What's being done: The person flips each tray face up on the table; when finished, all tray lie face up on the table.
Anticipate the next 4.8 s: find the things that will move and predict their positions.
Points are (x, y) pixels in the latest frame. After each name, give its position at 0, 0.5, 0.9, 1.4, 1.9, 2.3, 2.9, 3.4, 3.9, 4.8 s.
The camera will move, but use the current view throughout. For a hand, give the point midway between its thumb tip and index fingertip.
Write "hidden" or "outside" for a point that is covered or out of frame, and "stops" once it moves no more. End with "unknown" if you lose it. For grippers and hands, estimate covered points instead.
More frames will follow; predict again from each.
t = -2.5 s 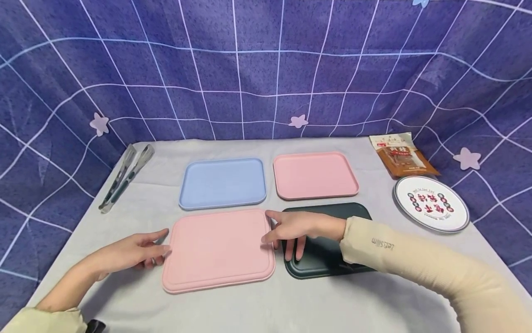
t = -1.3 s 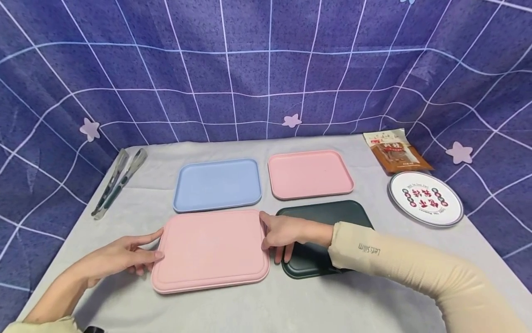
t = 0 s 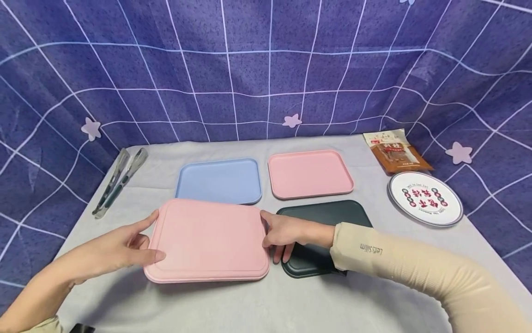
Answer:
pink tray: (209, 240) (209, 236) (211, 232) (212, 234) (214, 234) (218, 234) (221, 233) (224, 232) (240, 229) (279, 205)
left hand: (154, 230) (158, 221) (162, 218) (164, 222) (166, 221) (174, 222) (183, 229) (187, 218) (159, 208) (163, 212)
right hand: (254, 229) (256, 226) (256, 226) (233, 206) (176, 200) (170, 199) (177, 195) (183, 189) (206, 179) (271, 144)

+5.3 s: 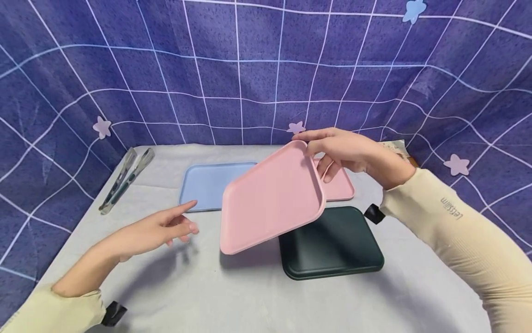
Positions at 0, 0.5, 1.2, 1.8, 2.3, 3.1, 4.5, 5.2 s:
pink tray: (271, 199) (255, 199) (242, 198) (230, 203) (227, 214) (219, 230) (217, 245) (217, 245)
left hand: (190, 213) (193, 210) (179, 204) (165, 207) (164, 212) (160, 230) (161, 243) (162, 245)
right hand: (295, 146) (290, 156) (285, 167) (277, 178) (273, 195) (265, 213) (262, 229) (262, 230)

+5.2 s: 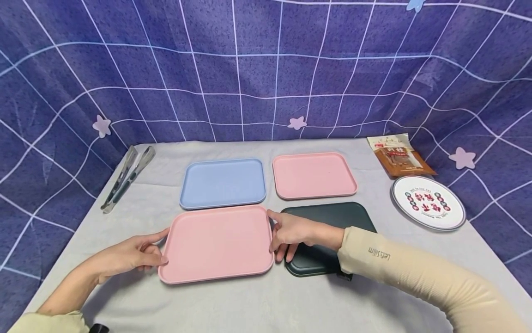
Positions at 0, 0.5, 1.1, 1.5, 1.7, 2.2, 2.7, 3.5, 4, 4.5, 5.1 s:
left hand: (163, 243) (162, 244) (163, 243) (163, 244) (163, 244) (164, 243) (166, 243) (218, 216) (268, 226) (278, 243) (276, 244)
right hand: (263, 228) (263, 229) (264, 229) (264, 229) (264, 229) (264, 229) (263, 229) (294, 209) (344, 216) (359, 221) (361, 223)

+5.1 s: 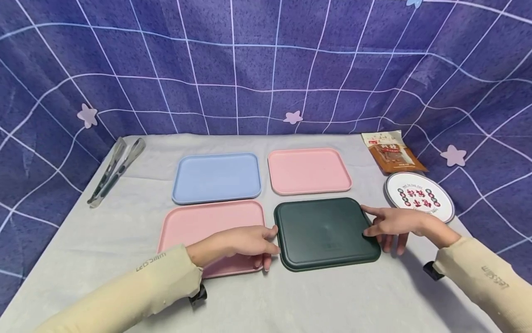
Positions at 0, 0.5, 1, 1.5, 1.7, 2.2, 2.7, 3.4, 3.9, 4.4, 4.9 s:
dark green tray: (325, 232) (325, 231) (327, 225) (328, 222) (329, 221) (331, 218) (334, 215) (337, 213) (343, 211) (346, 210) (348, 210)
left hand: (273, 240) (272, 238) (277, 228) (283, 215) (284, 213) (288, 209) (295, 203) (304, 196) (313, 193) (314, 192) (318, 192)
right hand: (356, 219) (358, 218) (361, 220) (362, 220) (362, 219) (362, 219) (362, 219) (336, 180) (306, 168) (307, 174) (313, 173)

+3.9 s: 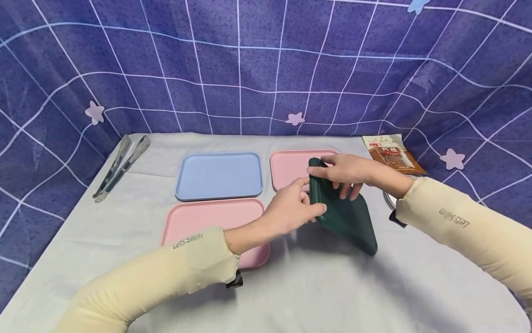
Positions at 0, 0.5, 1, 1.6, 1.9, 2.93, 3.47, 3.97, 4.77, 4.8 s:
dark green tray: (343, 209) (346, 208) (348, 208) (364, 204) (378, 200) (397, 181) (380, 182) (361, 188) (343, 202) (343, 202)
left hand: (314, 192) (315, 190) (319, 191) (329, 218) (325, 221) (312, 208) (308, 196) (292, 189) (281, 195) (280, 195)
right hand: (307, 167) (309, 173) (314, 172) (332, 157) (351, 152) (421, 129) (408, 139) (396, 157) (385, 184) (384, 185)

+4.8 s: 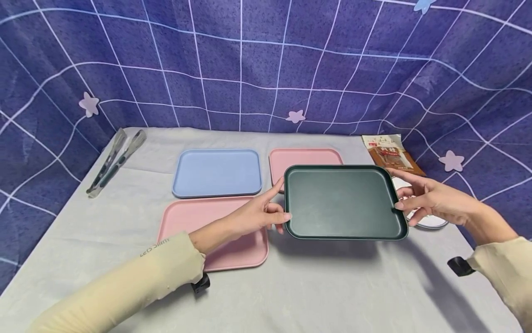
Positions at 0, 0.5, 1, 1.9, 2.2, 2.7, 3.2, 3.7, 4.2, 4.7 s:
dark green tray: (344, 202) (337, 208) (331, 211) (326, 219) (325, 222) stops
left hand: (282, 194) (280, 197) (275, 202) (272, 216) (272, 217) stops
right hand: (387, 186) (381, 195) (370, 199) (364, 208) (362, 211) (361, 213) stops

